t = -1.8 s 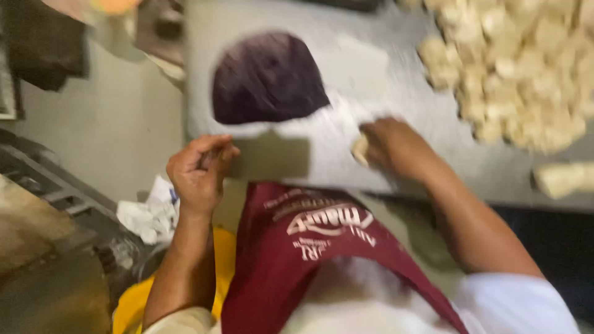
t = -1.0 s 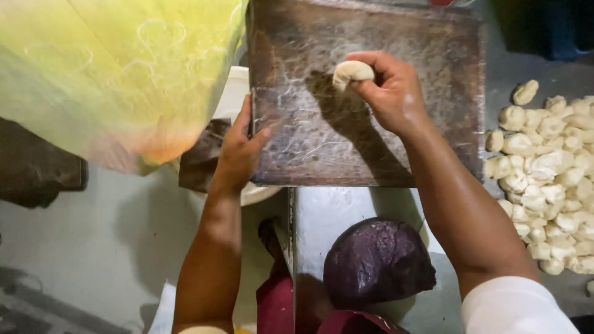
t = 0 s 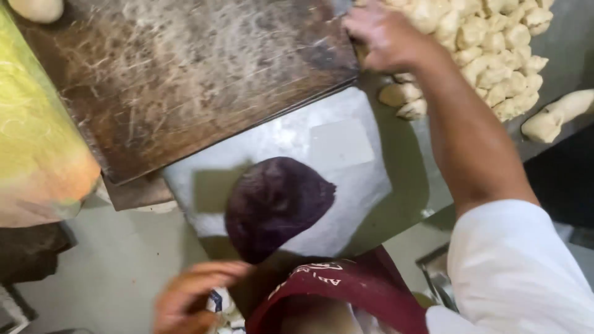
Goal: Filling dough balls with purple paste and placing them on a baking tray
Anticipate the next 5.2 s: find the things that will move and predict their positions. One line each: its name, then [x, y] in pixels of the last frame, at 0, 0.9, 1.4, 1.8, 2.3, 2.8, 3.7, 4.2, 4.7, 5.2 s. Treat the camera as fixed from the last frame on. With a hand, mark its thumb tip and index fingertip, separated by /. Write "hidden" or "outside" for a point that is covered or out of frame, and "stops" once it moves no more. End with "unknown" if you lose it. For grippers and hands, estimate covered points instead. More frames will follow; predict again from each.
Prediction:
dough ball: hidden [424, 182] [386, 203] [326, 241] [349, 230] [359, 208] [369, 196] [366, 188] outside outside
yellow patterned curtain: [37, 139] [37, 139] [37, 139] [37, 139] [37, 139] [37, 139] [37, 139] [37, 139] [37, 139] outside
left hand: [217, 319]/[229, 279] [399, 237]/[388, 211] [390, 215]/[375, 192] [340, 258]/[330, 242] [352, 257]/[346, 234] [374, 221]/[367, 208] [333, 262]/[315, 246] [120, 266]/[106, 254] [37, 73]/[29, 51] outside
right hand: [368, 55]/[354, 40] [433, 222]/[416, 185] [403, 161]/[383, 137] [326, 192]/[323, 185] [378, 246]/[361, 225] [377, 220]/[375, 214] [326, 212]/[317, 208] [361, 197]/[352, 186] [118, 24]/outside [332, 71]/[328, 49]

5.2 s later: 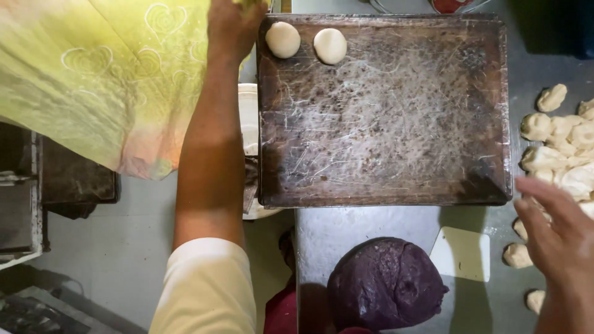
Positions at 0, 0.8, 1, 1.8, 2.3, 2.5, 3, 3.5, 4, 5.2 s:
dough ball: [536, 302] [536, 302] [539, 291] [491, 328] outside outside outside outside hidden hidden
yellow patterned curtain: [116, 79] hidden hidden hidden hidden hidden hidden hidden hidden [261, 131]
bit of purple paste: hidden hidden hidden hidden [438, 267] [481, 319] outside hidden hidden hidden
left hand: outside [233, 87]/[227, 61] unknown
right hand: [519, 200]/[521, 178] [581, 277]/[581, 267] [566, 313]/[570, 299] [519, 333]/[504, 294] [439, 268]/[441, 261] [473, 322]/[479, 313] outside outside [452, 319]/[452, 317] [514, 250]/[514, 232]

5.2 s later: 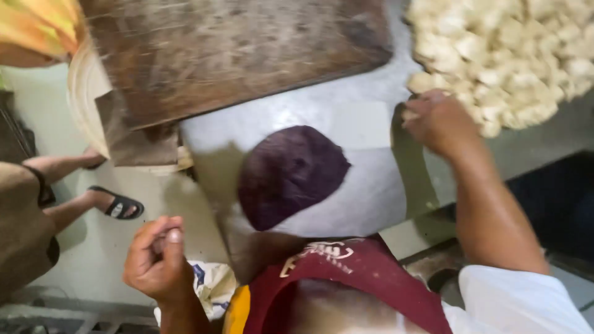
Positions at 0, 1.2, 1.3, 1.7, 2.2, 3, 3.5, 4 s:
dough ball: hidden [340, 258] [333, 259] [353, 214] [391, 209] [401, 189] [408, 175] outside
bit of purple paste: hidden hidden [357, 160] [362, 225] [397, 214] hidden hidden hidden
left hand: [176, 230]/[168, 223] [337, 263]/[330, 247] [334, 260]/[331, 248] [358, 226]/[347, 204] [399, 227]/[388, 200] [381, 229]/[374, 215] [141, 100]/[126, 81] outside
right hand: [407, 115]/[408, 99] [347, 175]/[350, 169] [361, 162]/[358, 163] [374, 227]/[363, 214] [410, 214]/[406, 207] [372, 206]/[367, 197] [415, 174]/[413, 170] outside

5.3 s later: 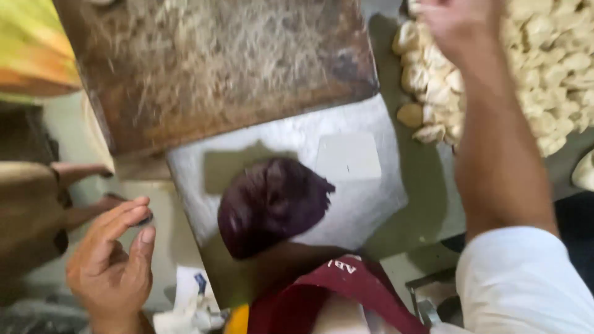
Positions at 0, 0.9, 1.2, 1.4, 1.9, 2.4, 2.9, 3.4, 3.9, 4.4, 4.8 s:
dough ball: hidden [380, 241] [284, 282] [297, 262] [346, 253] [364, 246] [376, 245] [370, 242] [372, 245] [374, 247] outside
bit of purple paste: hidden hidden [323, 176] [355, 205] [346, 249] hidden hidden hidden hidden hidden hidden
left hand: [148, 223]/[144, 211] [376, 245]/[366, 241] [290, 286]/[276, 270] [297, 270]/[289, 253] [348, 246]/[333, 228] [367, 242]/[359, 236] [371, 242]/[371, 233] [367, 257]/[358, 252] [362, 265]/[356, 263] [234, 299]/[231, 295] [105, 247]/[103, 244]

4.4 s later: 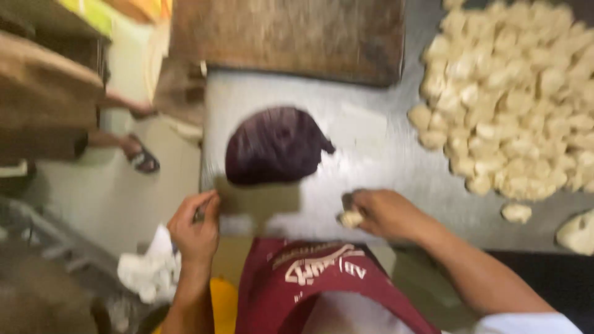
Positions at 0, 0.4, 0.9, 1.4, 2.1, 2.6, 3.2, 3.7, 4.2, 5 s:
dough ball: [351, 218] outside outside stops
dough ball: hidden hidden outside outside [343, 151] [276, 245] [172, 253] [85, 30] [168, 25] [188, 221]
worn metal baking tray: [292, 23] [292, 23] [292, 23] [292, 23] [292, 23] [292, 23] [292, 23] [295, 27] [300, 53] [300, 45]
left hand: [215, 197]/[214, 194] [130, 120]/[130, 118] [159, 106]/[159, 104] [151, 170]/[149, 166] [337, 228]/[333, 219] [280, 260]/[275, 241] [184, 256]/[163, 256] [85, 35]/[69, 29] [164, 21]/[158, 16] [185, 218]/[176, 212]
right hand: [358, 217]/[356, 208] outside outside [451, 2]/[458, 1] [341, 194]/[343, 176] [363, 30]/[359, 27] outside [411, 14]/[419, 10] [412, 59]/[419, 64] [353, 140]/[348, 131]

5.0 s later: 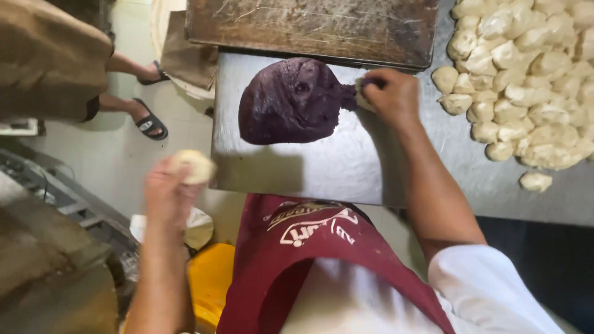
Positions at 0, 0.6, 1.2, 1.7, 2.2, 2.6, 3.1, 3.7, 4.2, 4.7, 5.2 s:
dough ball: [192, 167] [356, 165] [378, 157] [374, 160] [367, 162] outside outside hidden hidden hidden hidden
dough ball: [456, 104] [456, 104] [456, 104] [456, 104] [456, 104] [452, 93] [447, 80] [389, 153] [397, 163] [305, 160] [357, 162]
bit of purple paste: [370, 85] [358, 168] hidden hidden hidden hidden hidden hidden hidden hidden hidden
bit of purple paste: hidden hidden hidden hidden hidden hidden hidden hidden hidden [376, 119] [372, 170]
left hand: [190, 164]/[180, 157] [361, 172]/[351, 148] [375, 164]/[378, 162] [372, 155]/[371, 135] [240, 154]/[237, 146] [137, 97]/[137, 90] [148, 108]/[150, 98] [342, 197]/[345, 185] [397, 168]/[393, 156] [304, 172]/[306, 159] [370, 168]/[365, 146]
right hand: [364, 89]/[359, 78] [375, 162]/[369, 159] [384, 166]/[386, 151] [389, 143]/[389, 124] [366, 163]/[368, 142] outside [421, 51]/[421, 44] [403, 165]/[406, 153] [385, 115]/[388, 95] [373, 121]/[376, 108] [383, 166]/[381, 158]

